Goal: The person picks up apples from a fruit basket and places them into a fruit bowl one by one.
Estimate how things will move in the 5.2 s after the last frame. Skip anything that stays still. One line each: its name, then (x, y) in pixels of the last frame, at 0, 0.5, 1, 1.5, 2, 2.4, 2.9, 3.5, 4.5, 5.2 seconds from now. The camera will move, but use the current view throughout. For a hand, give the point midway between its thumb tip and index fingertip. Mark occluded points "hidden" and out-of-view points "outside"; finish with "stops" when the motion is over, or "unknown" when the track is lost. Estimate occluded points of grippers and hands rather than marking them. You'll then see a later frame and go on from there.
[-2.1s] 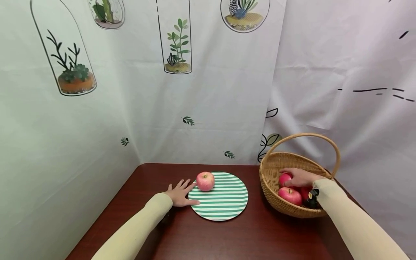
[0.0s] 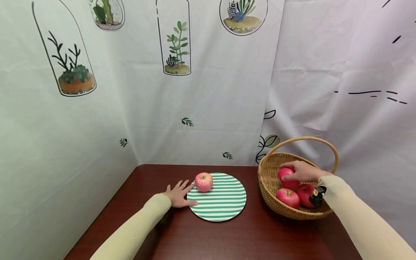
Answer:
red apple: (288, 178) (289, 176) (289, 176) (289, 176) (286, 177) (280, 178) (270, 180) (255, 182) (240, 178) (235, 176)
right hand: (279, 175) (280, 173) (280, 173) (280, 173) (277, 176) (270, 178) (259, 182) (246, 184) (232, 183) (227, 181)

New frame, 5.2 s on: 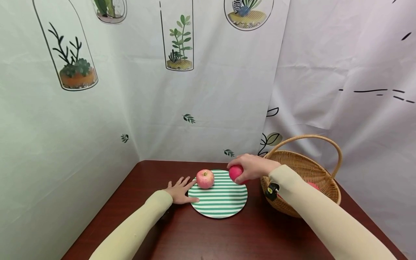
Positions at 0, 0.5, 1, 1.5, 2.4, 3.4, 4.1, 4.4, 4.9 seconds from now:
red apple: (237, 174) (234, 174) (232, 175) (233, 175) (229, 177) (227, 178) stops
right hand: (230, 178) (225, 178) (224, 179) (224, 179) (221, 181) (218, 182) (219, 181) (220, 180) (218, 178)

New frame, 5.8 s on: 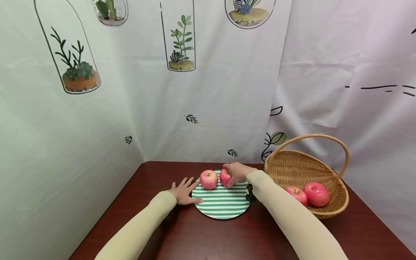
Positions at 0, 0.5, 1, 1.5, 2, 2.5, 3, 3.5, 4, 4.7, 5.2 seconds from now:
right hand: (222, 178) (224, 177) (228, 176) (230, 177) (239, 177) (248, 178) (256, 180) (264, 180) (276, 181) (280, 186) (285, 190)

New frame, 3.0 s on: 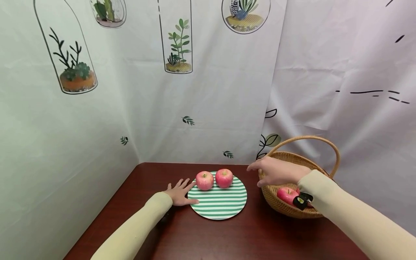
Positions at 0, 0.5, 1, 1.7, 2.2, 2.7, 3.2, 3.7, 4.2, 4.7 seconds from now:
right hand: (251, 180) (259, 180) (271, 181) (275, 186) (279, 190) (279, 191) (275, 195) (277, 197) (278, 198) (275, 195)

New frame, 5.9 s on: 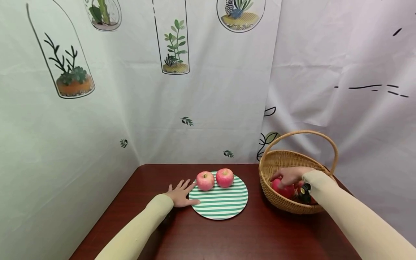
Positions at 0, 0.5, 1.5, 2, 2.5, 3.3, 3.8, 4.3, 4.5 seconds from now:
red apple: (283, 188) (282, 188) (281, 183) (280, 179) (283, 177) (286, 175) (288, 173) (287, 174) (284, 175)
right hand: (276, 187) (275, 189) (276, 185) (275, 180) (277, 179) stops

